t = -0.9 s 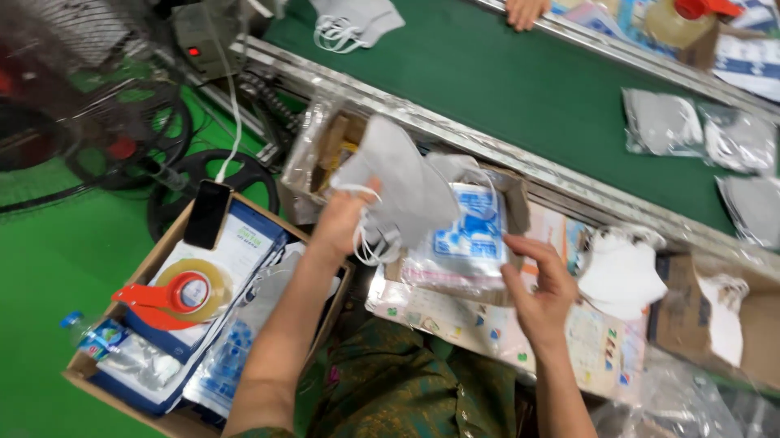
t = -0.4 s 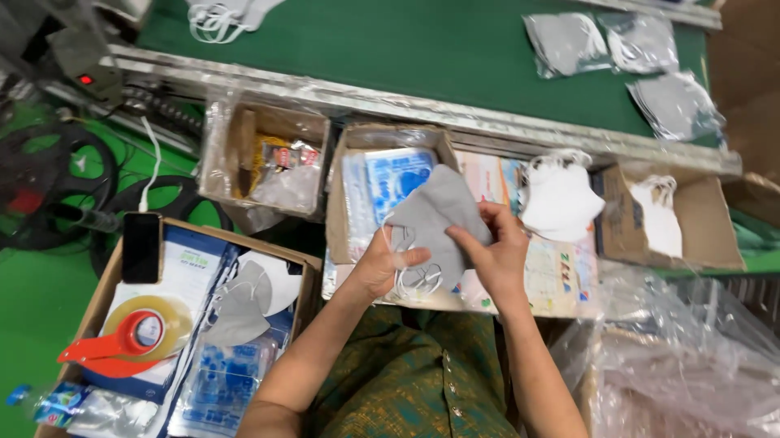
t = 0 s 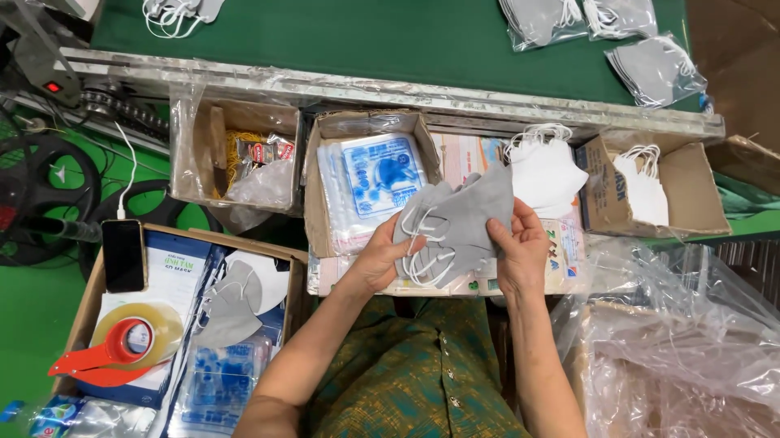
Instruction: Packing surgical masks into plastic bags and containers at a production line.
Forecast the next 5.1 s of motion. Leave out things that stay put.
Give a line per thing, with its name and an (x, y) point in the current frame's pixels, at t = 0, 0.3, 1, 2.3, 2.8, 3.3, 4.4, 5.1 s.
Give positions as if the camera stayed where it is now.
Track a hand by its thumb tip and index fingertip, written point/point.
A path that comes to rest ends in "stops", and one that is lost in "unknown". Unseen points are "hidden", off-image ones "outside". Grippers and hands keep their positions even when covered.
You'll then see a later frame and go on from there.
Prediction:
stack of grey face masks with white ear loops: (461, 225) (460, 228) (454, 227) (476, 258) (503, 242) (523, 230) (535, 310) (517, 254)
small bunch of grey face masks: (183, 10) (183, 10) (183, 10) (183, 10) outside outside hidden hidden
left hand: (420, 239)/(424, 209) (414, 230)/(422, 217) (438, 252)/(412, 203) (463, 248)/(479, 195) (240, 23)/outside (281, 32)/(287, 22) (494, 321)/(494, 237) (493, 280)/(500, 254)
right hand: (491, 221)/(506, 199) (497, 223)/(499, 206) (493, 233)/(489, 223) (497, 276)/(486, 261) unknown

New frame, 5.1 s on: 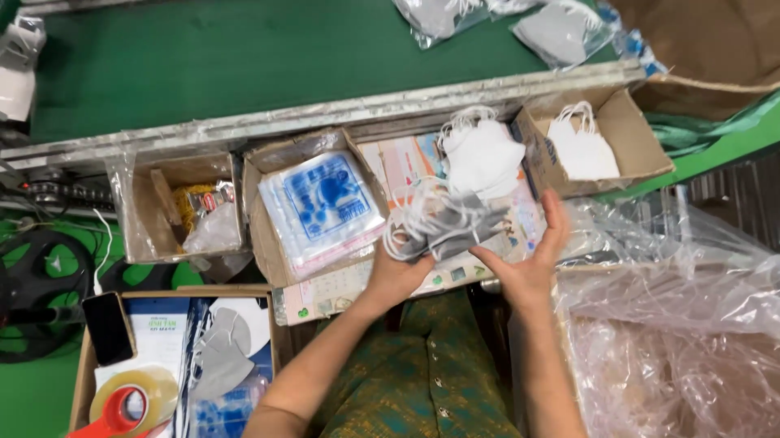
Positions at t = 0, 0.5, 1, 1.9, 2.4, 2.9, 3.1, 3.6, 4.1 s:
stack of grey face masks with white ear loops: (446, 226) (455, 254) (466, 266) (465, 285) (445, 231) (420, 225) (423, 221) (461, 245) (441, 260)
left hand: (437, 257)/(436, 231) (451, 281)/(419, 206) (435, 284)/(421, 226) (460, 295)/(477, 276) (343, 211)/(341, 215) (360, 207)/(358, 205) (377, 224)/(362, 188) (402, 265)/(405, 217) (454, 275)/(460, 253)
right hand: (476, 242)/(548, 193) (459, 266)/(462, 244) (471, 258)/(479, 221) (437, 282)/(441, 222) (436, 248)/(446, 233) (411, 238)/(418, 218) (419, 230)/(420, 214) (477, 254)/(478, 232) (449, 284)/(457, 256)

